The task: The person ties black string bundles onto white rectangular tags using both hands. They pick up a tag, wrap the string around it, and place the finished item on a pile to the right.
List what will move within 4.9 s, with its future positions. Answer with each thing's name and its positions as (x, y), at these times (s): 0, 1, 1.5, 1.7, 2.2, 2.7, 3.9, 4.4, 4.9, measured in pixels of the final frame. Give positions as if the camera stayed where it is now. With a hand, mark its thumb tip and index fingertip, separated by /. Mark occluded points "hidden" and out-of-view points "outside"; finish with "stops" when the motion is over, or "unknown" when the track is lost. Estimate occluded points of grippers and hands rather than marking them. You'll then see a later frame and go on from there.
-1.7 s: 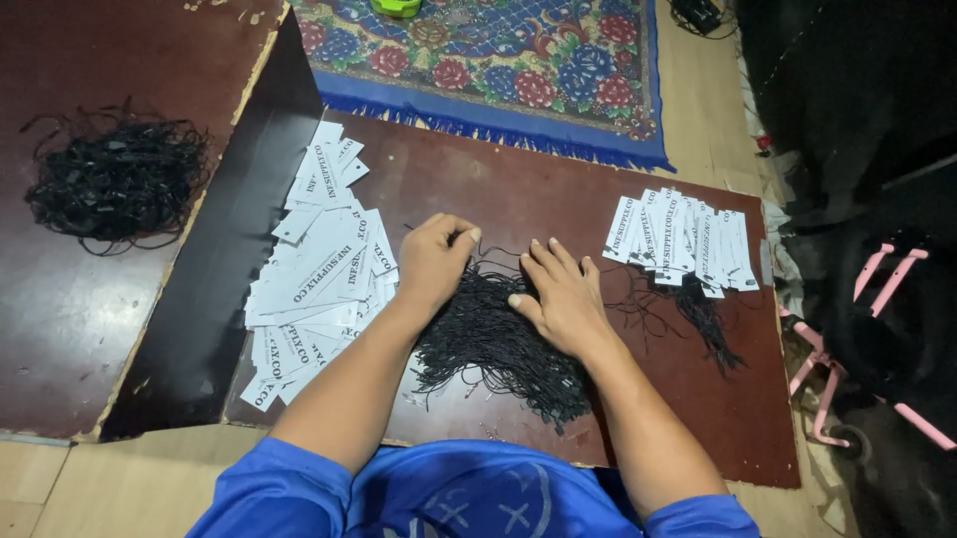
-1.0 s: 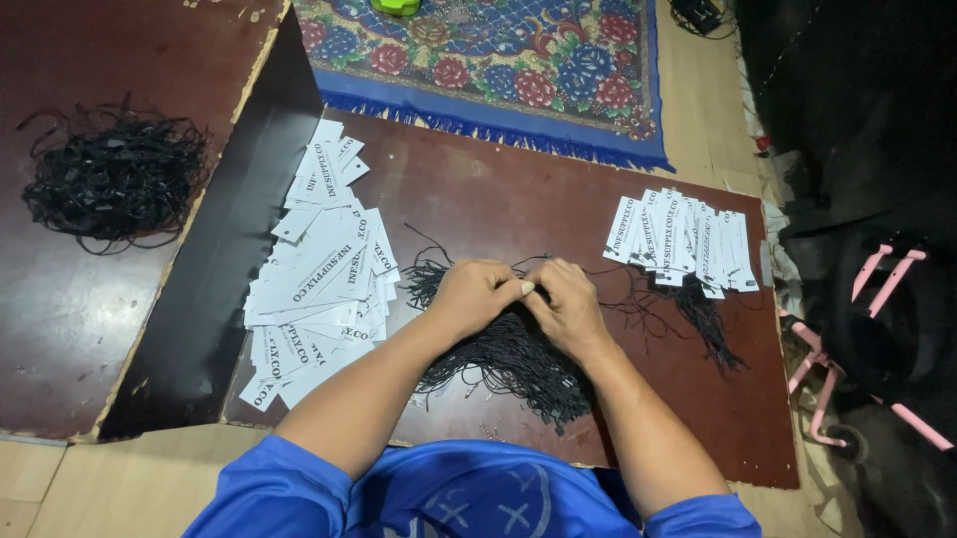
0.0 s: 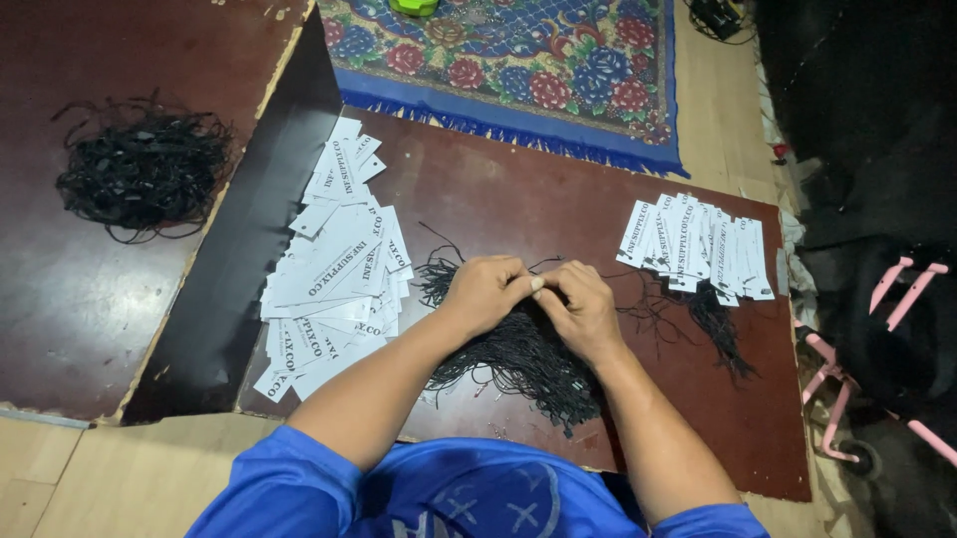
white printed paper tag: (336, 269) (336, 269) (336, 269) (336, 269) (333, 276) (329, 282) (516, 260) (534, 294) (543, 303)
left hand: (534, 279)/(529, 290) (535, 280)/(526, 291) (535, 281)/(525, 292) (531, 272)/(521, 279) (384, 228)/(370, 227) (345, 258)/(328, 250) (517, 261)/(530, 229) (548, 299)/(556, 255) (537, 281)/(552, 264)
right hand: (535, 288)/(536, 286) (536, 288)/(540, 290) (535, 287)/(540, 291) (542, 282)/(544, 287) (536, 283)/(540, 288) (535, 287)/(535, 291) (553, 271)/(552, 276) stops

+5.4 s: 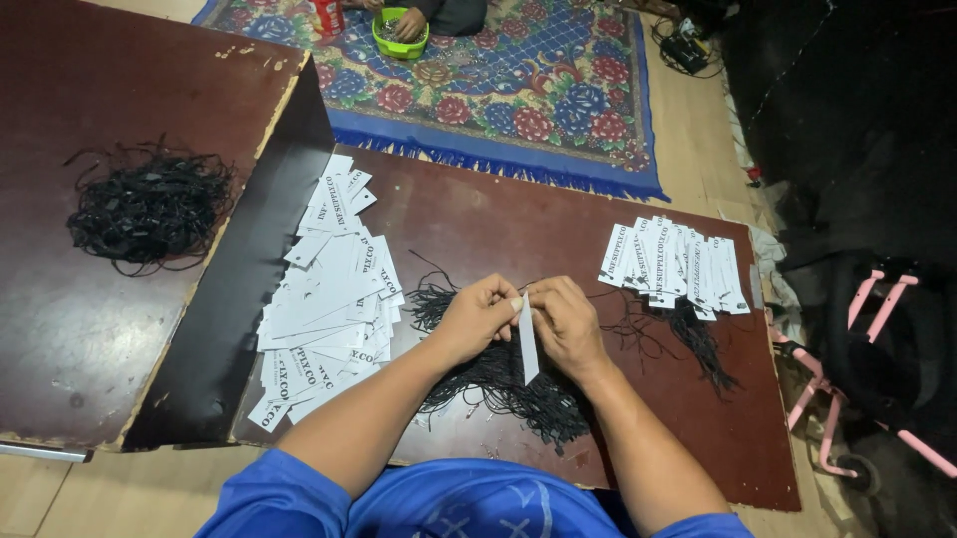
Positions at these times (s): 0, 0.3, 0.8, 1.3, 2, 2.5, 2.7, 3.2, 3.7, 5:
white printed paper tag: (528, 338) (515, 334) (516, 342) (518, 316) (514, 302) (522, 290) (524, 286) (533, 275) (545, 268) (639, 232)
black string loop: (525, 290) (527, 288) (525, 290) (521, 291) (505, 296) (517, 305) (518, 302) (518, 295) (516, 289) (590, 292)
left hand: (519, 302)/(521, 305) (517, 302)/(518, 309) (517, 302)/(517, 311) (502, 289)/(504, 298) (495, 275)/(491, 276) (509, 308)/(508, 308) (511, 301)/(504, 303) (498, 282)/(492, 287) (490, 273)/(485, 277) (519, 317)/(527, 309)
right hand: (529, 305)/(528, 308) (523, 307)/(526, 309) (524, 310)/(517, 298) (531, 306)/(530, 308) (529, 306)/(528, 310) (534, 300)/(534, 304) (537, 299)/(537, 303) (542, 295)/(542, 296) (544, 294)/(544, 294) (618, 266)/(615, 273)

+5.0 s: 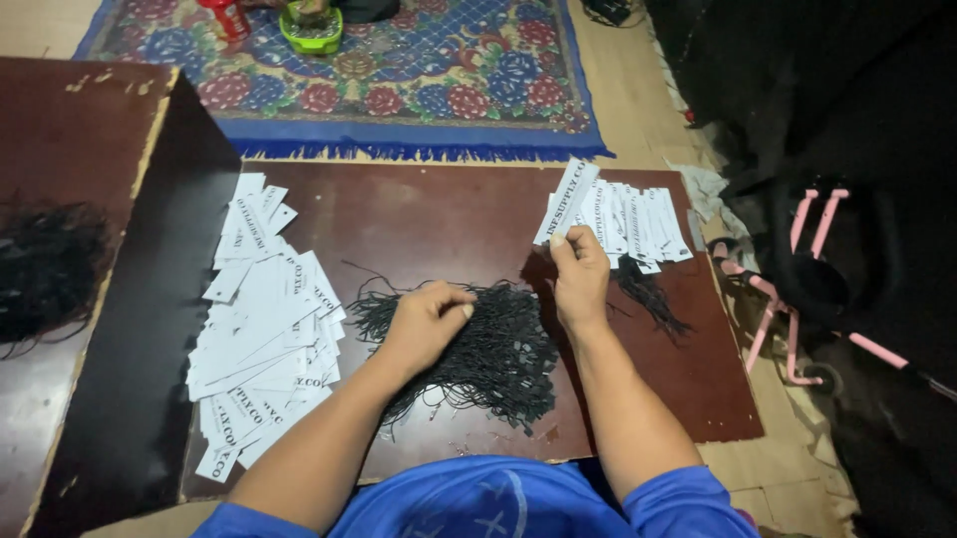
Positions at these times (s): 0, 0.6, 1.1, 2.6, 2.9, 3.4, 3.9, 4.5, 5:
white printed paper tag: (570, 200) (609, 201) (628, 215) (607, 224) stops
black string loop: (535, 269) (570, 267) (581, 270) hidden hidden hidden hidden hidden hidden
left hand: (467, 309)/(474, 299) (494, 342)/(500, 337) (461, 300)/(472, 295) (431, 289)/(437, 277) (432, 291)/(438, 279) (433, 291)/(438, 280) (439, 295)/(442, 281) (440, 294)/(443, 271) (441, 289)/(440, 288)
right hand: (558, 237)/(556, 245) (617, 235)/(617, 221) (626, 244)/(626, 239) (496, 276)/(481, 284) (498, 274)/(482, 279) (492, 273)/(486, 268) (485, 276)/(489, 270) (495, 273)/(501, 273) (496, 266)/(504, 271)

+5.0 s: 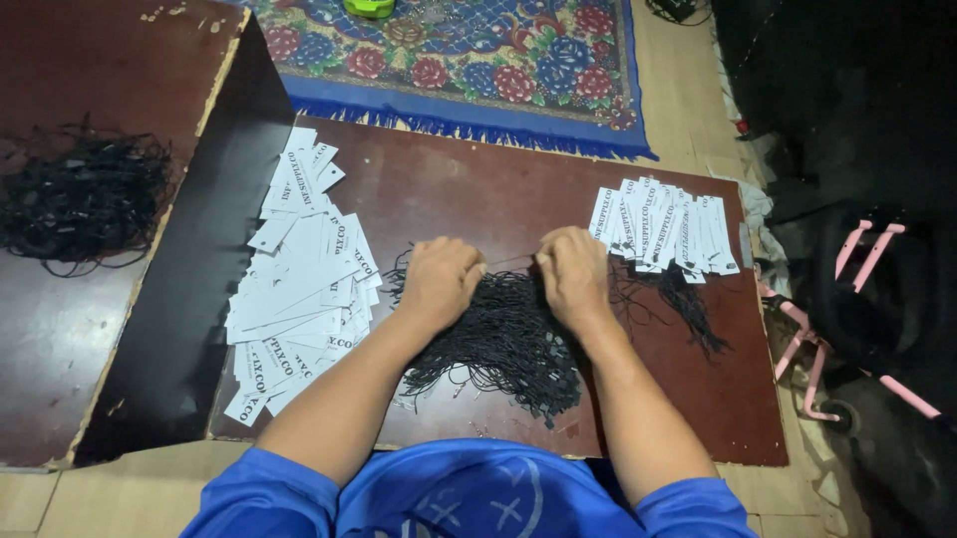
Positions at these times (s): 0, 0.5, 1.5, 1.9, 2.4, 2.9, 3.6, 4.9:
white printed paper tag: (298, 178) (298, 178) (298, 178) (298, 178) (298, 178) (298, 178) (293, 200) (466, 234)
black string loop: (511, 260) (495, 240) (506, 269) (501, 268) (512, 270) stops
left hand: (480, 269)/(479, 268) (427, 222)/(421, 226) (500, 278)/(508, 244) (495, 275)/(502, 244) (345, 206)/(315, 182) (329, 219)/(302, 208) (318, 215)/(297, 217) (433, 240)/(435, 224)
right hand: (539, 254)/(546, 260) (564, 248)/(566, 252) (495, 288)/(497, 287) (502, 276)/(504, 281) (521, 266)/(521, 269) stops

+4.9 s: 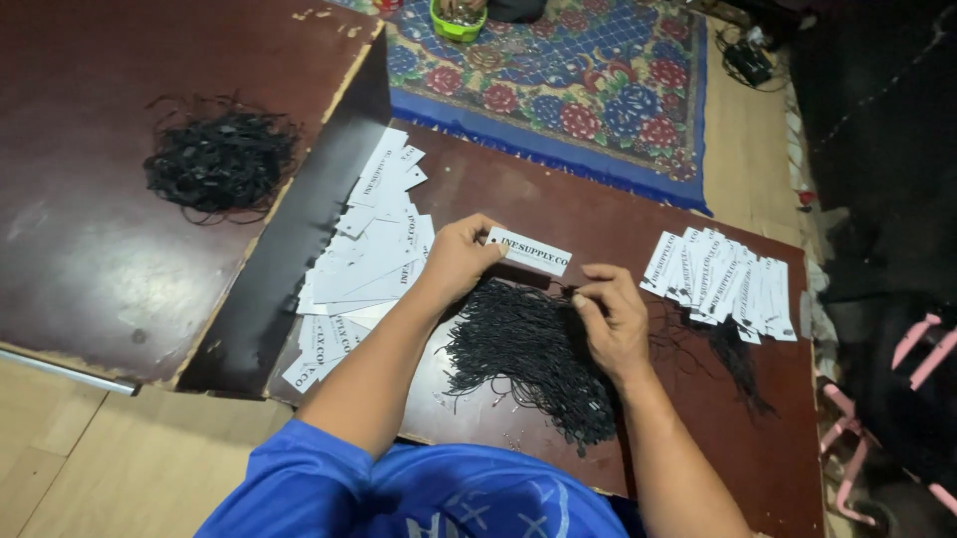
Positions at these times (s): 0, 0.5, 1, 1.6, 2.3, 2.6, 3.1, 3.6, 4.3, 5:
white printed paper tag: (529, 251) (548, 275) (545, 277) (539, 302) (545, 316) (537, 320) (535, 324) (543, 315) (577, 261) (606, 244)
black string loop: (570, 290) (578, 299) (563, 306) (569, 293) (572, 290) (567, 292) (562, 295) (562, 294) (553, 274) (571, 289)
left hand: (500, 250)/(505, 236) (539, 270)/(544, 245) (547, 266)/(545, 248) (554, 282)/(565, 268) (560, 301)/(570, 284) (554, 293)/(564, 292) (557, 296)/(557, 303) (550, 290)/(551, 299) (522, 249)/(521, 254) (545, 286)/(542, 279)
right hand: (578, 294)/(577, 296) (579, 295)/(578, 300) (562, 306)/(561, 309) (580, 291)/(577, 298) (575, 293)/(575, 301) (569, 296)/(571, 303) (559, 306)/(563, 312) (561, 307)/(565, 298) (589, 289)/(590, 291) (609, 279)/(609, 280)

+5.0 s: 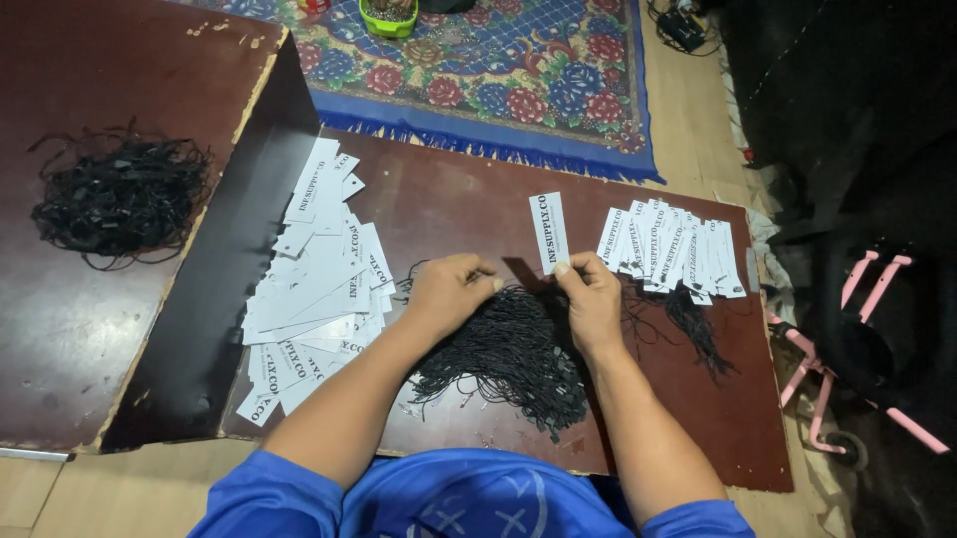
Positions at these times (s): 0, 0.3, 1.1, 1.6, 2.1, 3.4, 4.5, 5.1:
white printed paper tag: (550, 232) (560, 228) (599, 216) (622, 212) (718, 249) (721, 263) stops
black string loop: (523, 281) (521, 274) (572, 274) (591, 279) (670, 301) hidden hidden hidden
black string loop: hidden hidden hidden hidden hidden (563, 286) (578, 284) (582, 290)
left hand: (497, 281)/(493, 275) (488, 277)/(480, 280) (524, 322)/(530, 317) (537, 348)/(546, 344) (528, 327)/(537, 322) (493, 283)/(501, 275) (484, 278)/(488, 269) (490, 278)/(498, 272)
right hand: (559, 266)/(559, 267) (566, 262)/(566, 263) (601, 254)/(604, 250) (625, 254)/(636, 242) (712, 278)/(714, 263) (577, 283)/(574, 278) (587, 308)/(590, 303) (590, 311)/(595, 303)

